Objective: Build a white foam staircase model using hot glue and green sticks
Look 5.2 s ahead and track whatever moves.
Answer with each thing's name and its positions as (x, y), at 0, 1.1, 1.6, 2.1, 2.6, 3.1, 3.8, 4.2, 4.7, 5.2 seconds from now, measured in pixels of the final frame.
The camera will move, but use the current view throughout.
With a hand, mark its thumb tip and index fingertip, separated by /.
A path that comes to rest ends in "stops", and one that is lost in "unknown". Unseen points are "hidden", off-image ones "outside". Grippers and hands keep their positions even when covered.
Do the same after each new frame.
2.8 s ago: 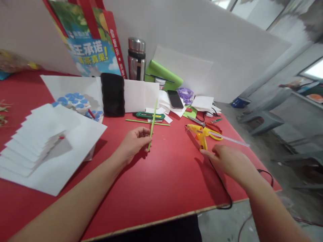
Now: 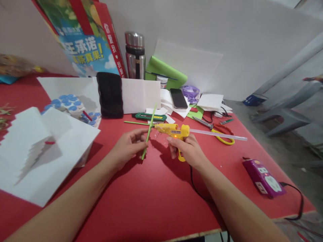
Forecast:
thin green stick: (149, 133) (152, 133) (153, 131) (154, 132) (160, 134) (162, 135) (159, 142) (159, 143) (159, 145) (159, 146)
yellow hot glue gun: (177, 132) (182, 129) (193, 126) (207, 138) stops
left hand: (151, 144)/(151, 131) (154, 146)/(153, 135) (155, 145)/(153, 133) (156, 146)/(153, 144) (157, 153)/(159, 147) (161, 156)/(160, 152) (160, 152)/(165, 148) (158, 152)/(161, 151) (159, 155)/(162, 154) (161, 156)/(165, 154)
right hand: (167, 138)/(173, 151) (172, 135)/(178, 149) (183, 130)/(184, 141) (200, 146)/(206, 149) (173, 119)/(168, 120) (165, 129)/(162, 130) (162, 134)/(160, 137) (165, 130)/(160, 129) (165, 131)/(163, 134) (166, 128)/(161, 136)

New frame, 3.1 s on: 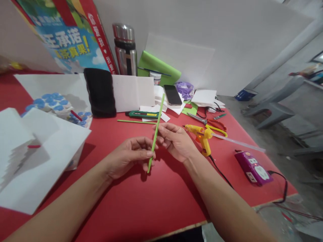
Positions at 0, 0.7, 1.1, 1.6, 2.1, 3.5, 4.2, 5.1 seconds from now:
thin green stick: (156, 133) (153, 140) (153, 141) (153, 143) (154, 144) (154, 147) stops
left hand: (155, 154)/(155, 150) (154, 150)/(160, 146) (152, 151)/(156, 149) (153, 153)/(156, 152) (155, 155)/(160, 151) (154, 157)/(160, 150) (153, 155)/(159, 146) (155, 156)/(163, 147)
right hand: (158, 127)/(156, 128) (155, 131)/(154, 135) (159, 128)/(154, 127) (158, 129)/(157, 132) (160, 126)/(155, 134) (161, 127)/(156, 132) (160, 128)/(158, 129) (159, 127)/(161, 130)

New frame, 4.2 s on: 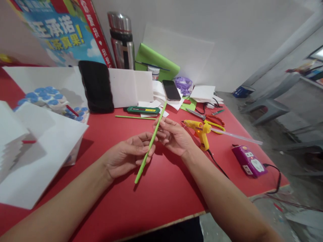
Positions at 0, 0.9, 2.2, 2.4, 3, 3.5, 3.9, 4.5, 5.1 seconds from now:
thin green stick: (151, 143) (153, 141) (153, 140) (153, 140) (153, 138) (152, 136) (152, 136) (152, 139) (148, 136)
left hand: (152, 149)/(158, 140) (154, 150)/(162, 141) (155, 144)/(158, 147) (155, 145)/(158, 146) (158, 141)/(154, 145) (158, 140)/(152, 144) (157, 141)/(156, 144) (160, 141)/(153, 147) (154, 137)/(149, 143)
right hand: (159, 122)/(156, 124) (158, 121)/(159, 124) (155, 123)/(158, 126) (156, 122)/(158, 126) (154, 123)/(155, 125) (149, 130)/(153, 130) (147, 132)/(152, 132) (157, 117)/(158, 128) (160, 113)/(168, 131)

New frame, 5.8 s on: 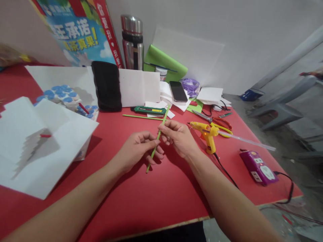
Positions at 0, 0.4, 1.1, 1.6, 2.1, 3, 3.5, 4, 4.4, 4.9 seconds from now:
left hand: (165, 140)/(159, 146) (163, 139)/(160, 145) (153, 126)/(154, 136) (165, 136)/(156, 142) (163, 136)/(159, 143) (161, 134)/(156, 138) (160, 136)/(158, 141) (163, 138)/(157, 141) (163, 137)/(159, 143) (159, 133)/(156, 138)

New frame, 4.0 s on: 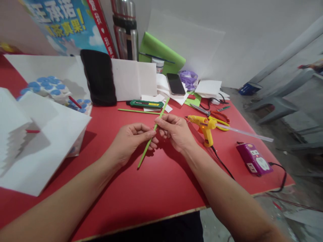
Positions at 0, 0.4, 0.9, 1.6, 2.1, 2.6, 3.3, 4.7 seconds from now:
thin green stick: (153, 132) (153, 135) (155, 131) (152, 133) (152, 134) (154, 133) (154, 134) (168, 153)
left hand: (159, 132)/(153, 135) (159, 131)/(155, 137) (155, 126)/(152, 132) (154, 128)/(147, 128) (157, 131)/(153, 136) (156, 127)/(155, 134) (156, 130)/(152, 133) (143, 120)/(144, 123)
right hand: (155, 119)/(160, 123) (154, 120)/(159, 124) (157, 117)/(162, 121) (156, 119)/(158, 121) (153, 120)/(158, 124) (156, 118)/(160, 122) (156, 118)/(160, 121) (158, 129)/(156, 138)

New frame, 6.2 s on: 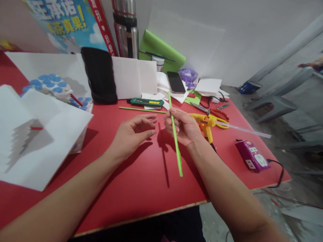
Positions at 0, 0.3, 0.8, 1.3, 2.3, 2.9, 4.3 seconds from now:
thin green stick: (175, 134) (175, 135) (175, 134) (172, 133) (156, 103) (146, 99) (142, 97)
left hand: (160, 131)/(155, 129) (156, 124)/(158, 124) (156, 124)/(161, 115) (153, 121)/(154, 115) (159, 128)/(157, 130) (154, 124)/(150, 124) (150, 124)/(144, 121)
right hand: (170, 108)/(168, 116) (170, 108)/(168, 116) (168, 107)/(168, 115) (169, 107)/(167, 115) (156, 117)/(159, 118) (151, 122)/(156, 124) (198, 128)/(200, 131)

